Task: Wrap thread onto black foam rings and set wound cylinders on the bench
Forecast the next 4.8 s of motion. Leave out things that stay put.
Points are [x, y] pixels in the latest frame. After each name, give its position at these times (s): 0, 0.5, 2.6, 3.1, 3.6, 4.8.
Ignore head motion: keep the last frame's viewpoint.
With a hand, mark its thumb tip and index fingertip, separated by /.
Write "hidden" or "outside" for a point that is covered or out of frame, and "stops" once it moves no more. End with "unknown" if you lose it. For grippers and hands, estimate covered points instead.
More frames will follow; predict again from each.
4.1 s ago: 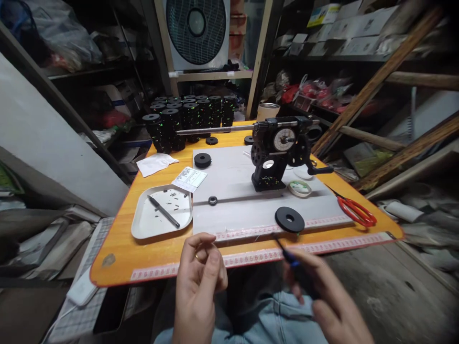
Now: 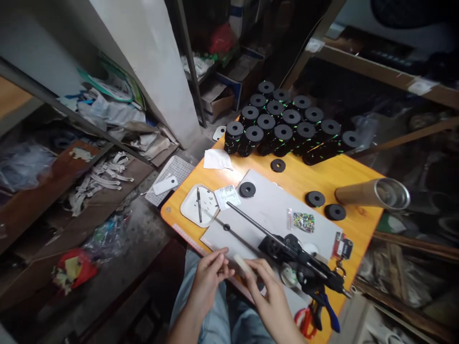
small flat beige block: [242, 265] [235, 248] outside hidden hidden hidden
right hand: [247, 273]/[238, 264] [239, 257]/[231, 244] outside unknown

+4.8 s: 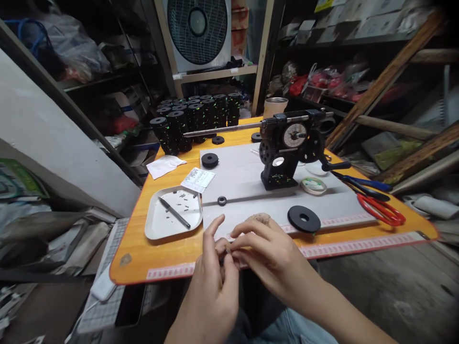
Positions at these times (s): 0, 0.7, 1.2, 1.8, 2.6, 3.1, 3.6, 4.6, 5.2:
thin thread with small black beads: [228, 248] [222, 232] [221, 232] [221, 232] [218, 231] stops
left hand: [240, 256]/[222, 217] [213, 226]/[203, 207] [211, 227]/[201, 210] [211, 225]/[198, 209] [206, 223]/[191, 208] [209, 223]/[191, 207] [207, 226]/[191, 208] [206, 225]/[196, 206] [211, 229]/[200, 210]
right hand: [240, 247]/[231, 251] [245, 227]/[240, 233] [247, 227]/[241, 232] [238, 230]/[230, 233] [246, 228]/[241, 233] [241, 230]/[227, 219] [227, 230]/[220, 238] [243, 229]/[235, 226] [228, 228]/[223, 236]

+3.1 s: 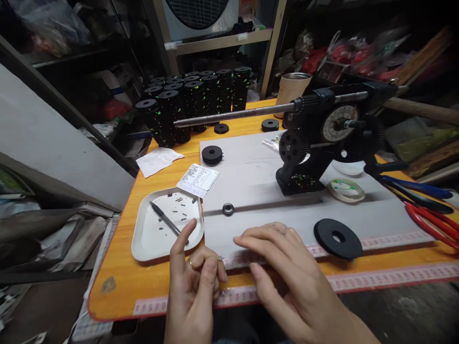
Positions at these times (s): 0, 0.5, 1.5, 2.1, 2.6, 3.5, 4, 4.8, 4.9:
thin thread with small black beads: [222, 258] [221, 266] [226, 259] [224, 265] [216, 266] [220, 265] [221, 266] [215, 262] [216, 262]
left hand: [212, 250]/[188, 221] [209, 255]/[188, 224] [208, 251]/[195, 221] [216, 260]/[200, 226] [206, 254]/[191, 230] [212, 253]/[197, 223] [211, 251]/[190, 223] [207, 248]/[184, 221] [208, 248]/[185, 221]
right hand: [257, 262]/[237, 247] [238, 262]/[228, 274] [259, 256]/[247, 253] [238, 258]/[232, 271] [260, 254]/[251, 265] [257, 263]/[241, 255] [243, 257]/[237, 271] [271, 252]/[265, 262] [274, 252]/[267, 262]

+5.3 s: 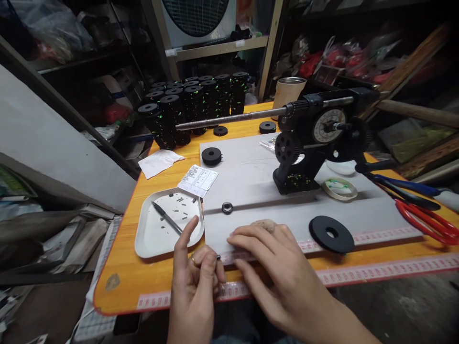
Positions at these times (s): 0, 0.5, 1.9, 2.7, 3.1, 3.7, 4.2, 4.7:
thin thread with small black beads: [219, 257] [214, 257] [244, 260] [238, 270] [240, 283] [237, 282] stops
left hand: [212, 245]/[194, 219] [207, 246]/[186, 220] [242, 265]/[248, 268] [204, 247]/[214, 278] [200, 247]/[210, 278] [196, 246]/[207, 277] stops
right hand: [244, 259]/[231, 250] [259, 245]/[254, 256] [270, 243]/[264, 247] [262, 267]/[251, 259] [258, 286]/[253, 285] [260, 281]/[251, 294] [274, 279]/[251, 271] [250, 277]/[243, 289]

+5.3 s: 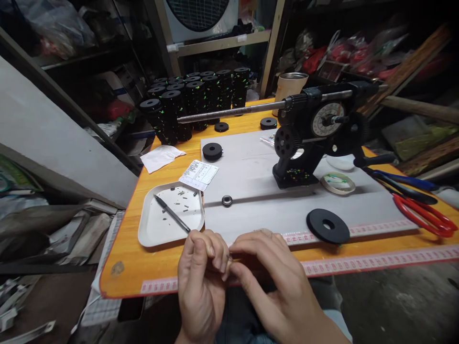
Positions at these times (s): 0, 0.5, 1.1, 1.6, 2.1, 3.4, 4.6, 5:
right hand: [242, 263]/[232, 263] [254, 256]/[248, 268] [240, 259]/[234, 267] [249, 264]/[236, 274] [247, 265]/[236, 266] [245, 262]/[239, 273] [246, 265]/[242, 276] [249, 266]/[244, 277]

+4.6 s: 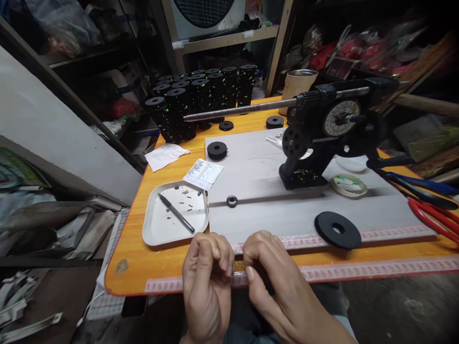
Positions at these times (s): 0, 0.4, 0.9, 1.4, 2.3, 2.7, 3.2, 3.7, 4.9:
right hand: [252, 268]/[248, 279] [255, 269]/[250, 280] [250, 269]/[242, 266] [248, 259]/[241, 272] [250, 268]/[240, 271] [250, 263]/[242, 272] [255, 269]/[252, 281] [255, 267]/[252, 278] [261, 261]/[254, 274]

